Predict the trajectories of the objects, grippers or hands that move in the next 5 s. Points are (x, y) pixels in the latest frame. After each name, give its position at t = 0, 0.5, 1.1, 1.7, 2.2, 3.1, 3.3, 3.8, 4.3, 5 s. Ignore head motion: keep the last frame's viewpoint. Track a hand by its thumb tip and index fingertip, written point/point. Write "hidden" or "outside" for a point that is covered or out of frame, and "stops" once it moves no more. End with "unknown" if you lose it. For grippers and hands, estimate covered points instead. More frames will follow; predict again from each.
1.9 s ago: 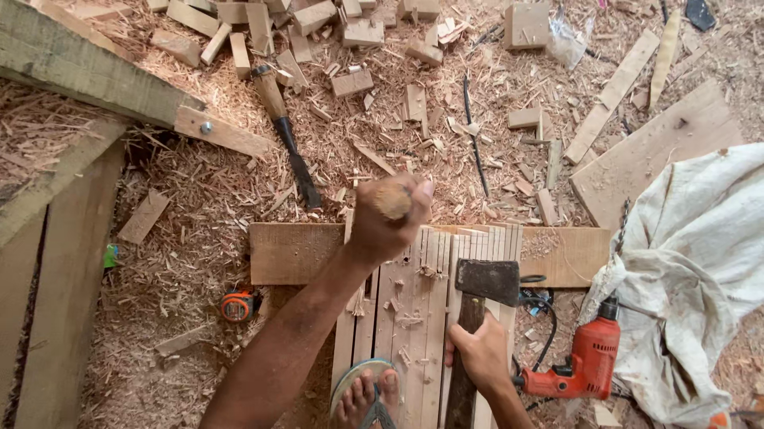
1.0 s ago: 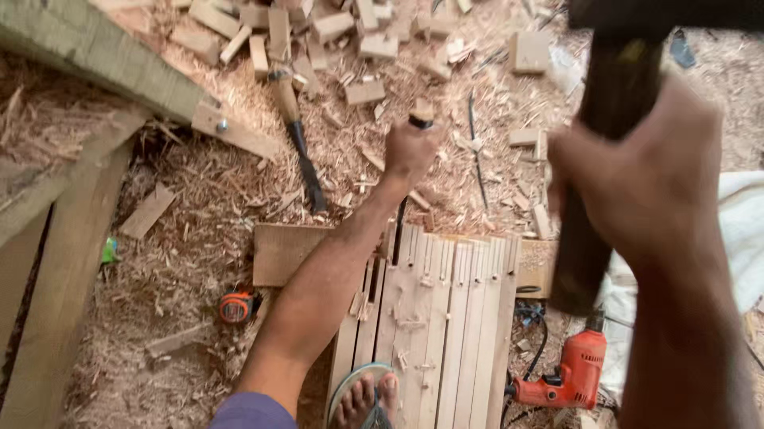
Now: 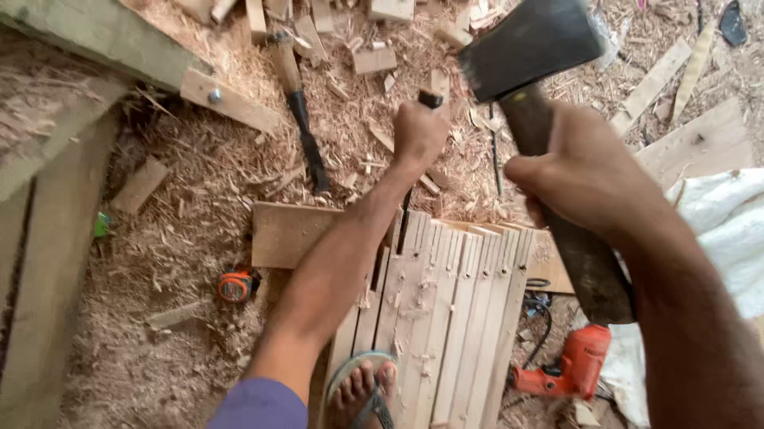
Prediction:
hatchet with dark wooden handle: (537, 129) (494, 149) (500, 178) (472, 320) (472, 315) (682, 322) (568, 232) (609, 214) (577, 116) (492, 145)
narrow chisel with wooden handle: (418, 155) (414, 171) (415, 175) (408, 163) (374, 160) (418, 176) (420, 173) (425, 187) (427, 161) (414, 175)
left hand: (446, 107)/(444, 128) (437, 125)/(442, 138) (424, 151)/(431, 174) (431, 130)/(434, 137) (410, 135)/(412, 156) (447, 158)/(443, 170) (450, 166)/(443, 179) (457, 181)/(446, 197) (453, 142)/(450, 155) (446, 122)/(443, 138)
right hand: (514, 176)/(518, 159) (483, 188)/(490, 172) (485, 216)/(500, 201) (449, 330)/(451, 336) (448, 323)/(449, 330) (588, 321)/(614, 314) (493, 232)/(520, 219) (519, 221)/(521, 238) (500, 170)/(521, 144) (482, 185)/(498, 170)

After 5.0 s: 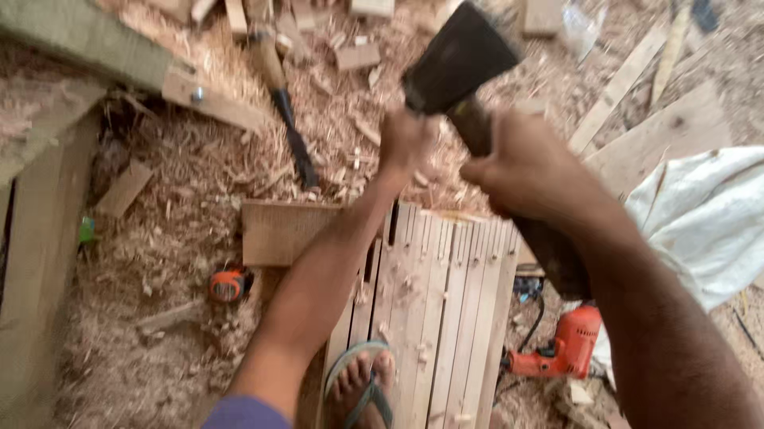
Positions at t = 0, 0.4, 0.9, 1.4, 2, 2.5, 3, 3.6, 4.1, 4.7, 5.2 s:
hatchet with dark wooden handle: (477, 133) (450, 140) (472, 167) (458, 302) (460, 302) (459, 296) (523, 292) (492, 283) (542, 171) (481, 115) (462, 124)
narrow chisel with wooden handle: (402, 167) (401, 178) (409, 166) (394, 163) (322, 172) (355, 174) (405, 184) (404, 217) (410, 145) (411, 144) (408, 160)
left hand: (432, 113)/(430, 128) (431, 109)/(428, 120) (431, 119)/(433, 124) (407, 113)/(411, 120) (374, 136)/(368, 190) (391, 151)/(389, 172) (437, 170)/(433, 184) (436, 202)/(431, 211) (441, 110)/(443, 128) (437, 118)/(435, 134) (436, 134)/(432, 150)
right hand: (469, 174)/(485, 158) (454, 171)/(459, 157) (465, 203)/(472, 202) (437, 314)/(438, 324) (440, 312)/(442, 317) (438, 307)/(440, 316) (480, 308)/(492, 308) (471, 309)/(491, 288) (497, 221)/(525, 182) (463, 151)/(479, 125) (454, 163)/(456, 154)

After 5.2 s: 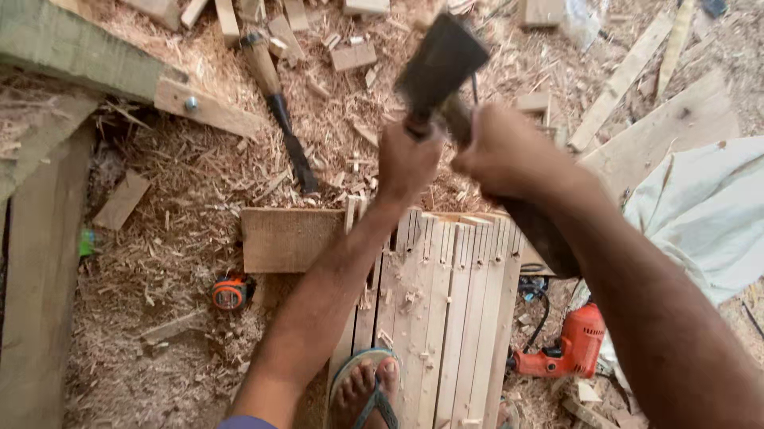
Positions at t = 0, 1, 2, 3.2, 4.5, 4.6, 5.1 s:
hatchet with dark wooden handle: (463, 125) (473, 306) (471, 311) (596, 279) (460, 258) (457, 255) (428, 246)
narrow chisel with wooden handle: (408, 161) (398, 170) (405, 181) (416, 239) (407, 269) stops
left hand: (437, 133)/(433, 150) (417, 125)/(418, 131) (432, 132)/(435, 144) (432, 182)/(431, 203) (402, 364)/(431, 337) (393, 345)/(418, 312) (279, 362)/(273, 342)
right hand: (456, 166)/(458, 156) (450, 317)/(450, 329) (449, 320)/(449, 331) (527, 302)/(538, 308) (435, 264)/(437, 276) (437, 266)/(436, 280) (411, 256)/(419, 258)

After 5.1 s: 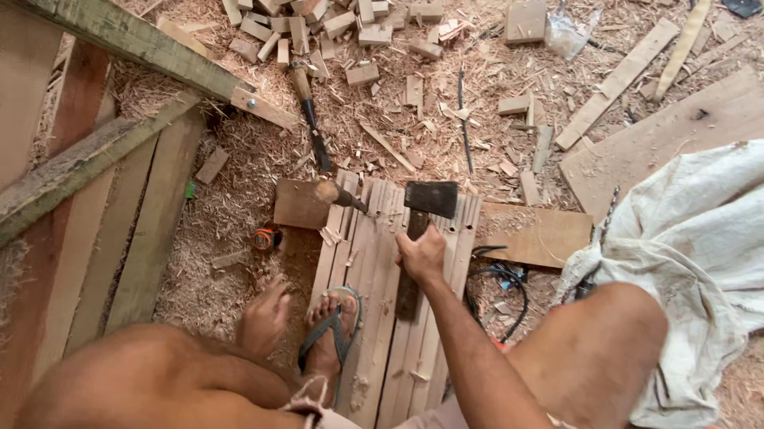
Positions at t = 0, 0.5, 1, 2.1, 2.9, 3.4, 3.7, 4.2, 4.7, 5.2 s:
hatchet with dark wooden handle: (419, 226) (416, 214) (431, 217) (393, 189) (423, 298) (430, 292) (427, 261) (437, 306) (439, 305) (438, 290)
narrow chisel with wooden handle: (340, 197) (340, 197) (340, 197) (337, 204) (360, 165) (345, 213) (345, 214) (352, 164) (342, 249) (347, 233)
left hand: (289, 296)/(289, 283) (120, 398)/(125, 393) (385, 265)/(335, 238) (403, 180)/(397, 164) (402, 137)/(404, 142) (405, 178)/(386, 201) (405, 188)/(396, 207) (404, 143)/(406, 150) (391, 228)/(389, 236) (404, 228)/(390, 244)
right hand: (401, 232)/(411, 237) (397, 223)/(405, 231) (411, 221)/(416, 228) (395, 221)/(406, 198) (405, 311)/(414, 315) (414, 302)/(430, 289) (393, 259)/(411, 246) (419, 314)/(422, 323) (423, 315)/(427, 328) (416, 299)/(433, 292)

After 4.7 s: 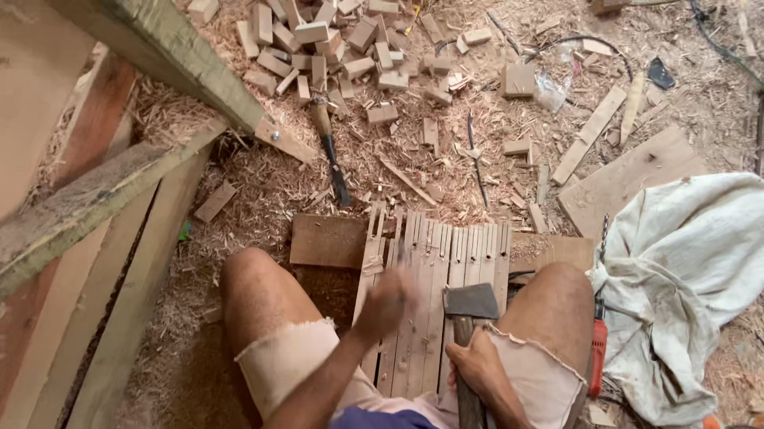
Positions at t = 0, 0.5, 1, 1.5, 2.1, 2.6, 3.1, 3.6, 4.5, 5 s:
hatchet with dark wooden handle: (466, 334) (483, 315) (477, 282) (474, 330) (468, 336) (467, 331) (468, 330) (488, 341) (458, 315) (460, 346)
narrow chisel with wooden handle: (399, 280) (411, 262) (417, 198) (399, 270) (409, 250) (402, 224) (406, 278) (407, 268) (409, 257) (411, 264)
left hand: (420, 260)/(417, 268) (434, 258)/(421, 275) (440, 186)/(436, 193) (422, 282)/(406, 279) (443, 243)/(427, 251) (429, 221)/(421, 206) (424, 320)/(413, 289) (424, 286)/(413, 286) (424, 284)/(417, 273) (429, 294)/(419, 283)
right hand: (450, 347)/(457, 359) (464, 327)/(477, 318) (459, 302)/(469, 295) (465, 353)/(471, 350) (455, 353)/(460, 354) (454, 346)/(459, 347) (453, 344)/(458, 341) (466, 354)/(475, 338) (458, 318)/(463, 308) (449, 341)/(451, 328)

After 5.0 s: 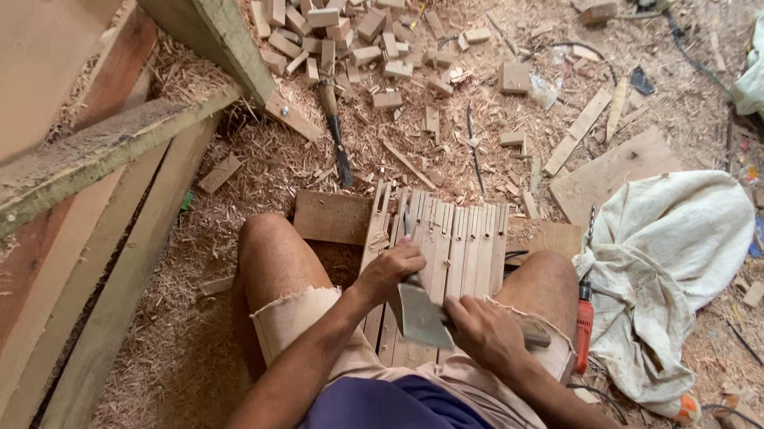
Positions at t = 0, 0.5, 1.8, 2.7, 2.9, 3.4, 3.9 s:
hatchet with dark wooden handle: (456, 322) (444, 309) (435, 349) (442, 334) (442, 317) (450, 346) (434, 342)
right hand: (446, 317)/(448, 304) (448, 310)/(450, 300) (436, 347)/(432, 323) (445, 329)/(442, 314) (440, 310)/(444, 305) (450, 352)/(452, 334) (436, 336)/(432, 322)

